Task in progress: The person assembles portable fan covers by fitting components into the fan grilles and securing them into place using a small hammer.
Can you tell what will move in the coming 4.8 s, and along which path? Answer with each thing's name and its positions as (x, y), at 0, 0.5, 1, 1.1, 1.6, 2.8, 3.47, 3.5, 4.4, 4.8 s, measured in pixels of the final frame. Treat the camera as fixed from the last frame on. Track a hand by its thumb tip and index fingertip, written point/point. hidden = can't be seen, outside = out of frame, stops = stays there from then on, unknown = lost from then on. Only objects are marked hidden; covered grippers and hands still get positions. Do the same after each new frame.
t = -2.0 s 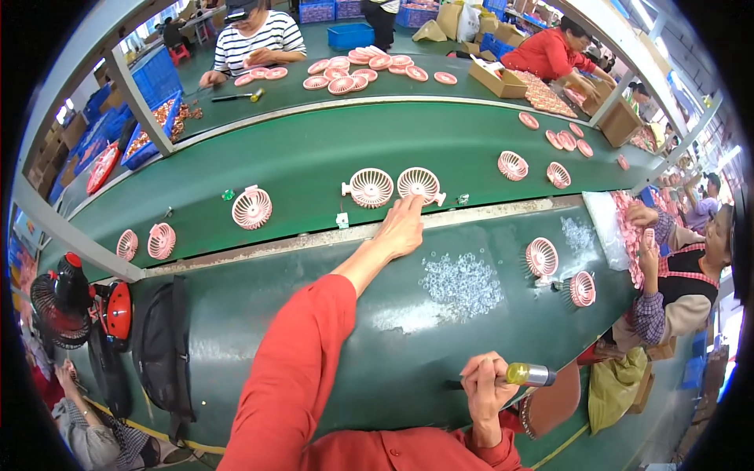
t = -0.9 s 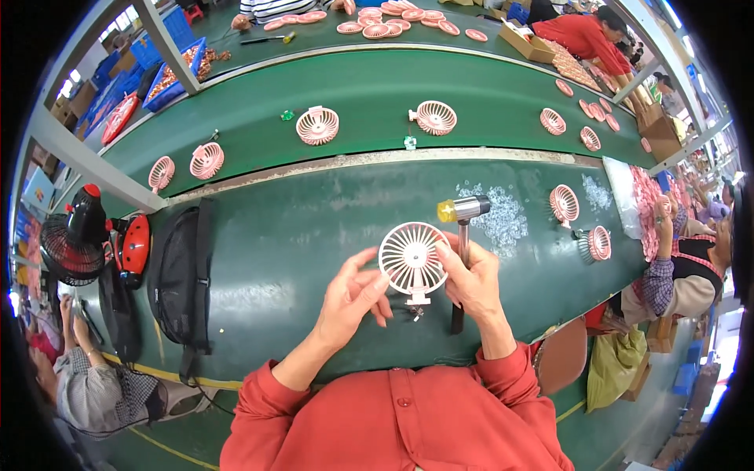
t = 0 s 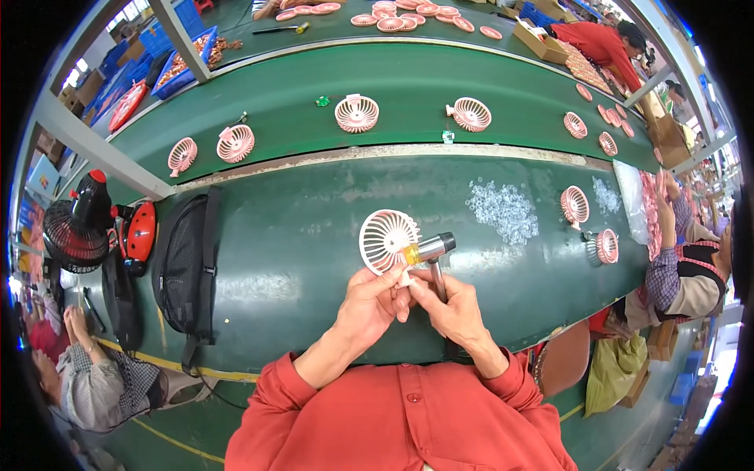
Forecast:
small hammer with yellow and black head: (439, 283) (440, 286) (433, 285) (423, 286) (405, 306) (474, 270) (509, 250) (509, 250) (444, 284) (443, 285)
pink fan grille with wired circuit board: (389, 241) (390, 246) (399, 250) (407, 251) (424, 260) hidden (390, 289) (390, 289) (390, 306) (382, 305)
left hand: (395, 264)/(411, 263) (400, 272)/(397, 257) (399, 280)/(399, 265) (392, 281)/(396, 270) (375, 274)/(388, 288) unknown
right hand: (415, 285)/(413, 272) (428, 301)/(427, 285) (427, 300)/(427, 287) (417, 303)/(419, 290) (402, 308)/(393, 295) (467, 277)/(468, 255) (500, 249)/(505, 250) (500, 249)/(506, 251) (429, 272)/(416, 283) (426, 274)/(412, 282)

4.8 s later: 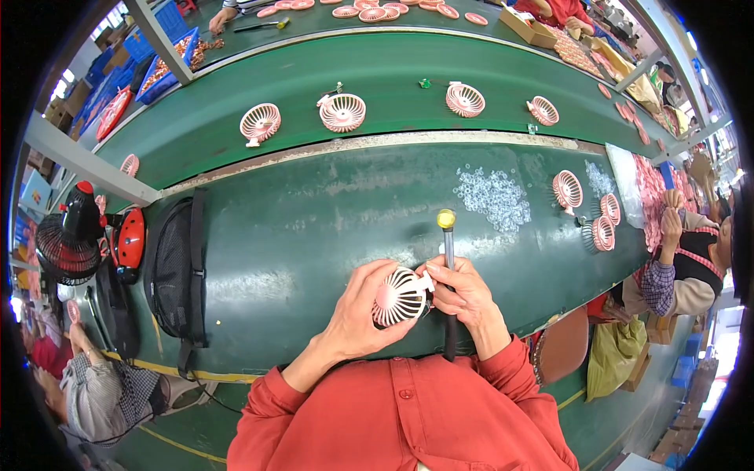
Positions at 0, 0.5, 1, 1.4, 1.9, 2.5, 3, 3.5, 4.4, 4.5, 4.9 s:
small hammer with yellow and black head: (450, 273) (438, 277) (456, 263) (481, 288) (445, 285) (430, 263) (436, 244) (415, 235) (389, 296) stops
pink fan grille with wired circuit board: (398, 296) (385, 296) (326, 256) (274, 98) stops
pink fan grille with wired circuit board: (342, 112) (342, 112) (342, 112) (342, 112) (372, 116) (373, 263) (384, 271) (369, 269) (359, 255) (356, 256) (360, 263)
left hand: (406, 318)/(396, 264) (400, 315)/(385, 264) (341, 265)/(331, 237) (296, 155)/(289, 128) (375, 136)/(370, 129) (404, 291)/(406, 279) (355, 285)/(369, 272) (367, 279)/(388, 282) (350, 277)/(360, 274) (352, 280)/(358, 275) (356, 289)/(359, 282)
right hand: (433, 263)/(419, 272) (413, 279)/(414, 270) (436, 260)/(433, 260) (463, 270)/(456, 264) (424, 276)/(417, 270) (410, 257)/(408, 260) (422, 236)/(416, 249) (397, 225)/(399, 246) (378, 303)/(376, 285) (383, 304)/(379, 289) (388, 307)/(381, 298)

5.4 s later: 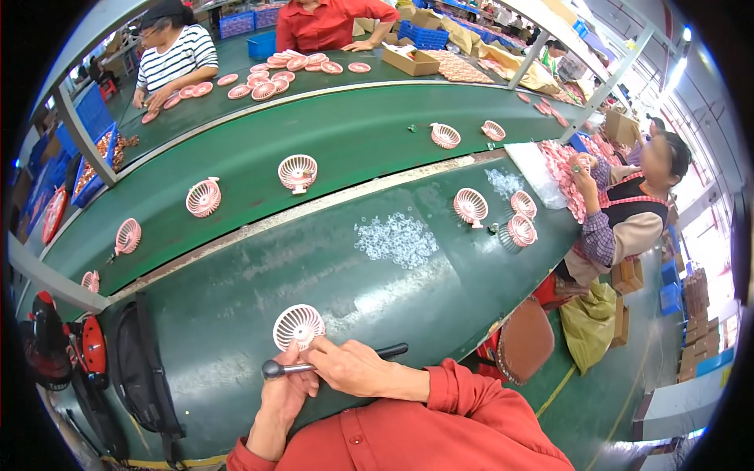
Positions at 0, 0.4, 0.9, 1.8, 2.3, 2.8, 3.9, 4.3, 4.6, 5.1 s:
small hammer with yellow and black head: (328, 360) (345, 311) (349, 304) (403, 257) (368, 285) (381, 287) (358, 313) (356, 311) (356, 310) (345, 314)
pink fan grille with wired circuit board: (299, 330) (299, 351) (286, 349) (282, 358) stops
left hand: (289, 345)/(305, 354) (323, 375)/(314, 360) (319, 365)/(311, 348) (310, 375)/(304, 361) (312, 375)/(307, 361) (311, 374)/(307, 360) (335, 321)/(331, 314) (331, 318)/(327, 319) (331, 317)/(326, 318) (322, 324)/(320, 327)
right hand: (319, 368)/(311, 356) (324, 326)/(328, 326) (340, 312)/(345, 299) (399, 260)/(404, 257) (364, 286)/(371, 285) (361, 283)/(363, 288) (341, 306)/(344, 316) (339, 305)/(343, 314) (340, 304)/(343, 312) (330, 309)/(335, 318)

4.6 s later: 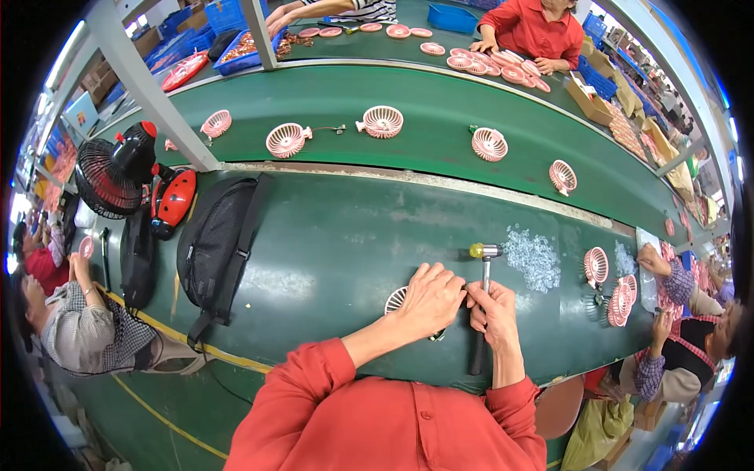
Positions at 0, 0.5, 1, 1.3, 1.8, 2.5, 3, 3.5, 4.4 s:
small hammer with yellow and black head: (484, 298) (469, 296) (487, 294) (487, 300) (494, 308) (469, 314) (468, 315) (463, 318) (469, 314)
pink fan grille with wired circuit board: (406, 306) (405, 305) (415, 308) (415, 312) (411, 310) (434, 323) stops
left hand: (461, 292)/(456, 291) (449, 294)/(445, 295) (451, 291)/(452, 284) (426, 294)/(429, 280) (422, 327)/(412, 280) (437, 342)/(439, 293) stops
right hand: (474, 285)/(471, 293) (460, 284)/(457, 294) (476, 284)/(475, 285) (478, 289)/(473, 290) (486, 296)/(477, 294) (460, 299)/(450, 306) (460, 305)/(448, 309) (449, 318)/(450, 303) (462, 307)/(448, 311)

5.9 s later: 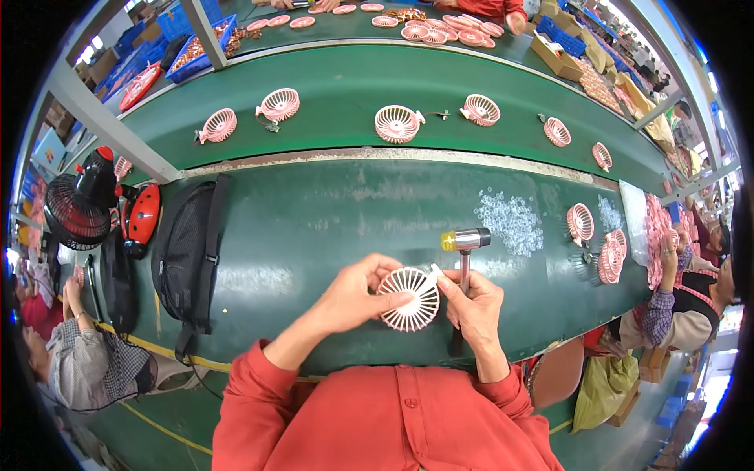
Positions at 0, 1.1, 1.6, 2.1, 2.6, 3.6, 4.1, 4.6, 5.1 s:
small hammer with yellow and black head: (464, 283) (496, 278) (454, 266) (431, 244) (426, 235) (422, 294) (388, 311) (432, 279) (448, 286)
pink fan grille with wired circuit board: (408, 298) (371, 109) stops
pink fan grille with wired circuit board: (397, 124) (438, 213) (408, 268) (396, 275) (382, 262) (367, 256) (374, 267) (379, 303) (354, 294)
left hand: (408, 298)/(395, 266) (446, 209)/(434, 208) (348, 253)/(355, 242) (374, 280)/(390, 287) (379, 284)/(394, 286) (366, 281)/(372, 272) (357, 278)/(377, 296) (383, 329)/(379, 305) (365, 317)/(362, 301)
right hand: (443, 280)/(442, 276) (477, 257)/(471, 246) (433, 260)/(430, 256) (412, 241)/(415, 257) (405, 231)/(415, 244) (405, 304)/(406, 292) (378, 309)/(374, 295) (406, 275)/(414, 288) (437, 291)/(440, 268)

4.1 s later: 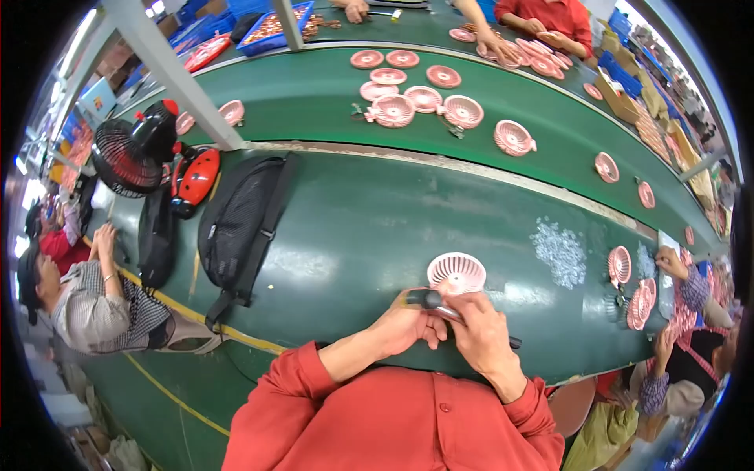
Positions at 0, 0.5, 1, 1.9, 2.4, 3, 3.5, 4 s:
small hammer with yellow and black head: (462, 318) (499, 295) (520, 303) (511, 294) (498, 304) (498, 308) (526, 295) (521, 312)
pink fan grille with wired circuit board: (456, 276) (444, 311) (428, 294) (429, 300) (451, 314) (448, 307) (428, 217) (378, 111)
left hand: (441, 283)/(452, 302) (451, 334)/(455, 311) (435, 320)/(439, 305) (433, 323)/(431, 275) (449, 339)/(455, 288) (450, 332)/(452, 279) (427, 227)/(420, 204) (462, 155)/(465, 141)
right hand: (452, 315)/(454, 301) (476, 287)/(480, 300) (510, 307)/(515, 287) (493, 287)/(489, 286) (487, 291)/(474, 298) (474, 303)/(474, 292) (506, 285)/(504, 283) (503, 304)/(498, 303)

